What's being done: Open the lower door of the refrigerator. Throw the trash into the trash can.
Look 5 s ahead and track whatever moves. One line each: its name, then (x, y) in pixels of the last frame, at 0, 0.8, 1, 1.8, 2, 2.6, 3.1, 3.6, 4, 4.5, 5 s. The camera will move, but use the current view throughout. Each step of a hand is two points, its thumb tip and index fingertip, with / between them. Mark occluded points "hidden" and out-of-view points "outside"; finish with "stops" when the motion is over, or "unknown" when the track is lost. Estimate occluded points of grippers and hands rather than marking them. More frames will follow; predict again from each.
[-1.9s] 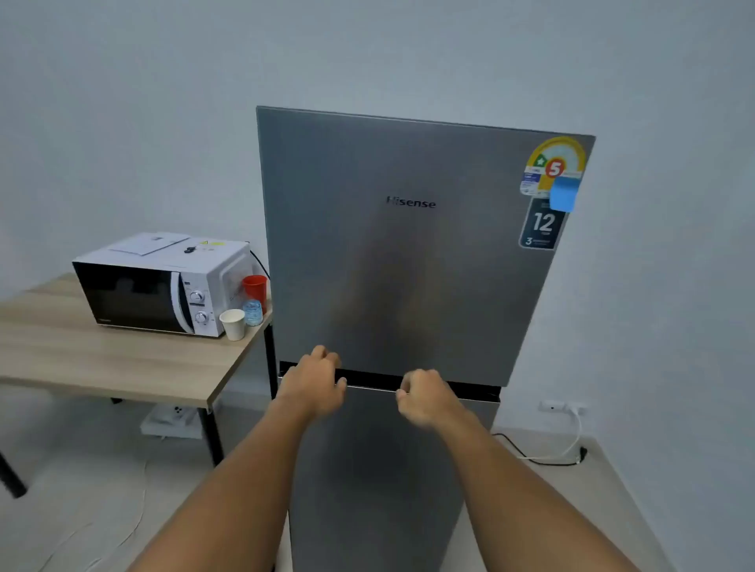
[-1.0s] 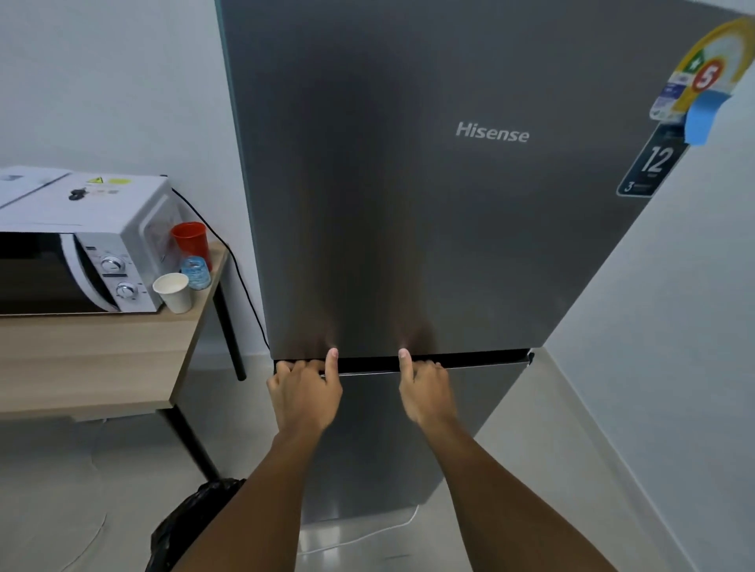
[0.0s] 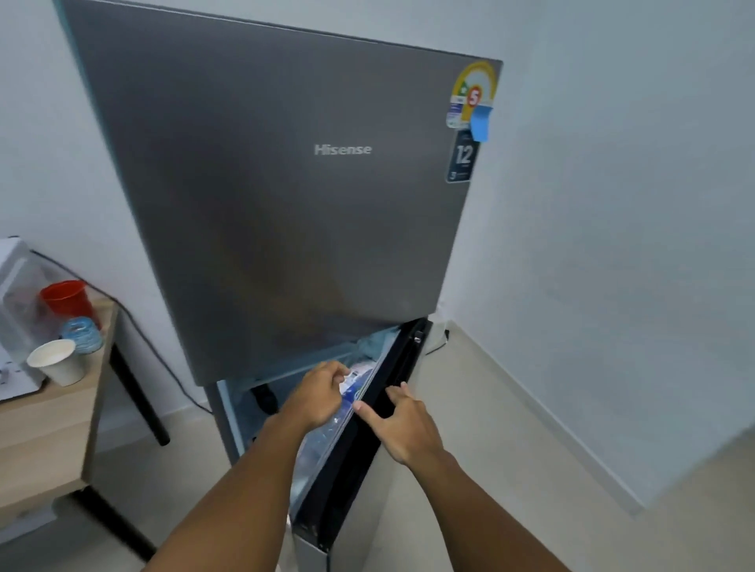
grey lower refrigerator door: (375, 472) (457, 494) (484, 483) (497, 443) (495, 442) (486, 450) stops
left hand: (337, 380)/(348, 375) (462, 401)/(480, 368) (495, 396)/(498, 370) (526, 368)/(519, 352) (521, 370)/(517, 344) (379, 399)/(368, 391) (323, 474)/(316, 469) (318, 498)/(312, 492) (302, 501)/(294, 493) (292, 473)/(279, 458) (296, 456)/(271, 446)
right hand: (355, 405)/(384, 391) (495, 418)/(518, 424) (528, 409)/(546, 413) (557, 371)/(563, 368) (557, 372)/(564, 369) (436, 394)/(430, 391) (364, 454)/(363, 452) (375, 482)/(374, 482) (354, 476)/(354, 477) (319, 466)/(318, 459) (315, 469)/(322, 451)

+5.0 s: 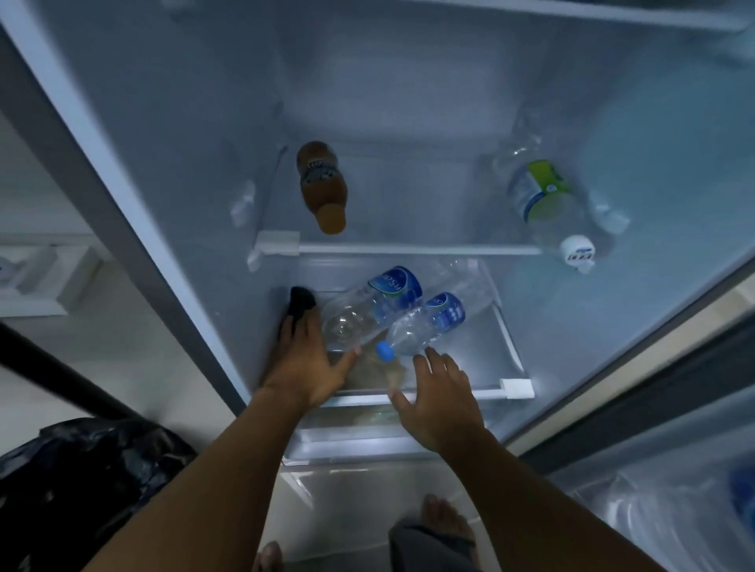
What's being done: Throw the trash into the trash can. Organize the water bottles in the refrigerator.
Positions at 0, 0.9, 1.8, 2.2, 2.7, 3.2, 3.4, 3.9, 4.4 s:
small black piece of trash: (298, 309) (296, 353) (173, 435) hidden hidden hidden hidden hidden hidden
trash can with black bag: (83, 495) (83, 495) (83, 495) (83, 495) (51, 557) (117, 513) (107, 518) (94, 528) (94, 528)
large water bottle with light blue cap: (372, 307) (372, 307) (372, 307) (372, 307) (372, 307) (372, 307) (372, 307) (372, 307) (387, 305)
small water bottle with light blue cap: (427, 323) (427, 323) (427, 323) (427, 323) (427, 323) (427, 323) (427, 323) (427, 323) (443, 332)
left hand: (354, 346)/(312, 308) (306, 393)/(303, 346) (183, 442)/(179, 432) (77, 527)/(75, 543) (145, 565)/(152, 507) (215, 512)/(226, 462) (247, 480)/(239, 443) (330, 398)/(315, 365) (349, 340)/(329, 343)
right hand: (388, 388)/(411, 357) (379, 422)/(386, 368) (361, 429)/(373, 380) (345, 434)/(376, 383) (335, 427)/(374, 394) (332, 424)/(371, 393) (346, 429)/(370, 398) (370, 406)/(380, 397) (387, 366)/(392, 348)

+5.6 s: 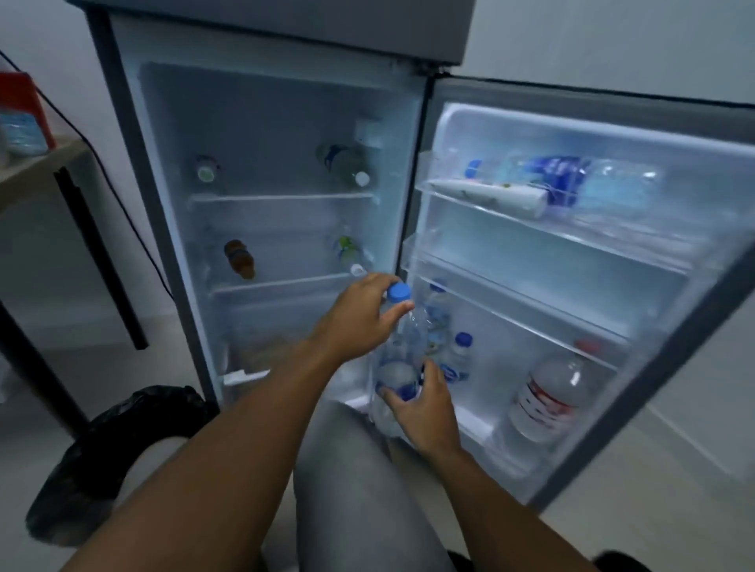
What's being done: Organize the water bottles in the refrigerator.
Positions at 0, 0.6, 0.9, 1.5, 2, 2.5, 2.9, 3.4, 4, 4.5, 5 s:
large water bottle with light blue cap: (399, 360) (493, 365) (488, 373) (484, 371) (492, 372) (497, 367) (497, 367) (497, 367) hidden hidden hidden
small water bottle with dark blue cap: (455, 363) hidden hidden hidden (447, 367) (434, 337) (356, 307) (294, 244) (243, 162) (246, 166) (239, 157)
left hand: (410, 301)/(398, 285) (521, 333)/(508, 311) (513, 340)/(501, 320) (465, 353)/(481, 322) (448, 350)/(454, 339) (442, 305)/(428, 298) (356, 292)/(358, 256) (293, 253)/(289, 215) (248, 176)/(234, 145) (254, 174)/(241, 159) (248, 181)/(230, 157)
right hand: (376, 385)/(412, 353) (463, 391)/(507, 370) (463, 394)/(503, 377) (469, 395)/(500, 390) (461, 403)/(478, 402) (409, 358)/(446, 353) (347, 334)/(361, 312) (292, 271)/(298, 243) (299, 189)/(308, 179) (298, 194)/(307, 186) (299, 192)/(307, 185)

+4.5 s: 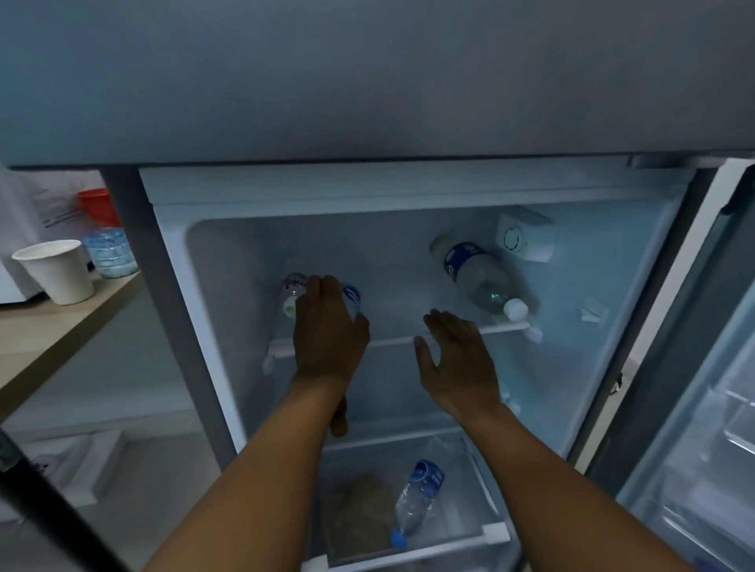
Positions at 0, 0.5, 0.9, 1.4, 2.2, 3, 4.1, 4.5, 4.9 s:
small water bottle with dark blue cap: (347, 300) (337, 279) (337, 284) (329, 295) stops
small brown bottle: (339, 418) (339, 418) (339, 418) (339, 418) (327, 387) (340, 385) (401, 419) (402, 359) (404, 315)
left hand: (358, 315)/(340, 293) (347, 312)/(326, 281) (349, 314)/(335, 274) (336, 351)/(325, 303) (341, 405)/(334, 379) (341, 422)/(332, 379) (382, 415)/(375, 376) (385, 360)/(378, 330) (386, 325)/(376, 302)
right hand: (419, 338)/(428, 317) (420, 338)/(428, 315) (419, 338)/(428, 314) (424, 355)/(429, 318) (469, 415)/(476, 401) (474, 421)/(483, 386) (466, 457)/(482, 418) (465, 450)/(476, 412) (478, 437)/(487, 400)

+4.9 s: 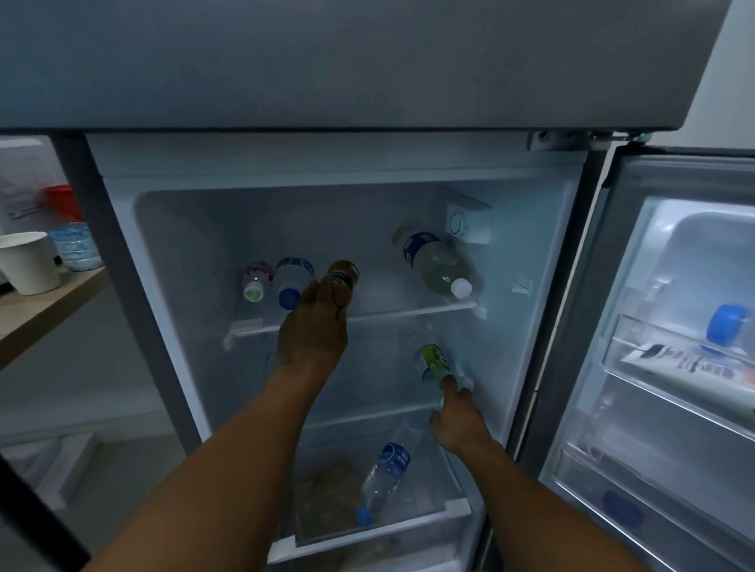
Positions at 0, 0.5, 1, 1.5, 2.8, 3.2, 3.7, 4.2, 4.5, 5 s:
small brown bottle: (340, 282) (334, 268) (331, 268) (396, 267) stops
clear bottle with green label: (435, 362) (435, 361) (434, 364) (434, 363) (386, 263) (373, 276) (361, 267) stops
small water bottle with light blue cap: (385, 475) (385, 475) (385, 475) (385, 475) (385, 475) (385, 475) (385, 475) (385, 475) (385, 475) (407, 462)
left hand: (339, 303)/(331, 284) (352, 290)/(322, 268) (341, 292)/(331, 280) (336, 327)/(323, 306) (307, 344)/(305, 299) (302, 362)/(302, 313) (299, 354)/(299, 310) (301, 346)/(300, 308) stops
right hand: (434, 412)/(443, 379) (441, 397)/(446, 373) (442, 407)/(445, 376) (439, 398)/(449, 377) (411, 228)/(426, 236) (365, 293)/(378, 278) (354, 294)/(371, 265) (356, 458)/(371, 406) (348, 483)/(360, 450) (375, 477)/(409, 455)

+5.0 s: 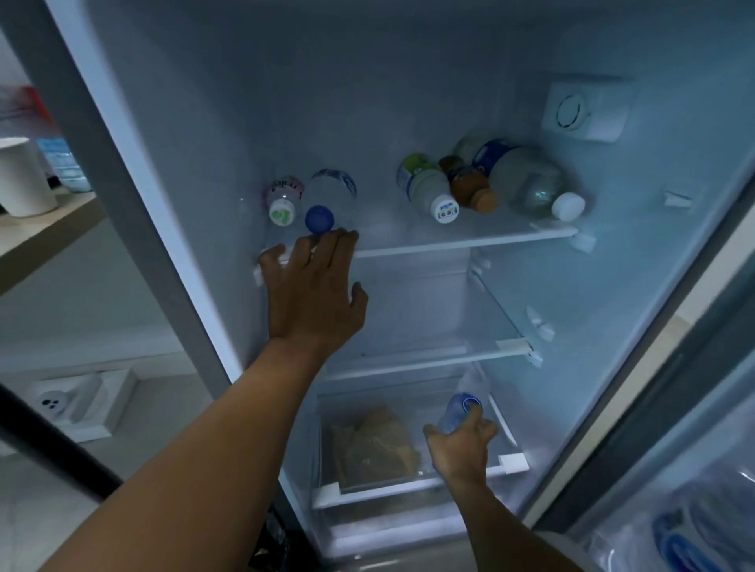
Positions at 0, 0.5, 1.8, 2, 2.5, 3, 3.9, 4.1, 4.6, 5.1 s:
small water bottle with light blue cap: (460, 415) (490, 415) (394, 197) (379, 191) (377, 185) (381, 191) stops
left hand: (353, 285)/(347, 235) (363, 294)/(347, 236) (367, 302)/(347, 233) (366, 303)/(346, 236) (374, 296)/(351, 224) (390, 361)/(373, 287) outside outside outside outside
right hand: (426, 431)/(463, 408) (472, 424)/(497, 403) (387, 222)/(405, 190) (367, 219)/(378, 186) (378, 225)/(381, 182) (507, 333)/(498, 314) outside outside outside outside

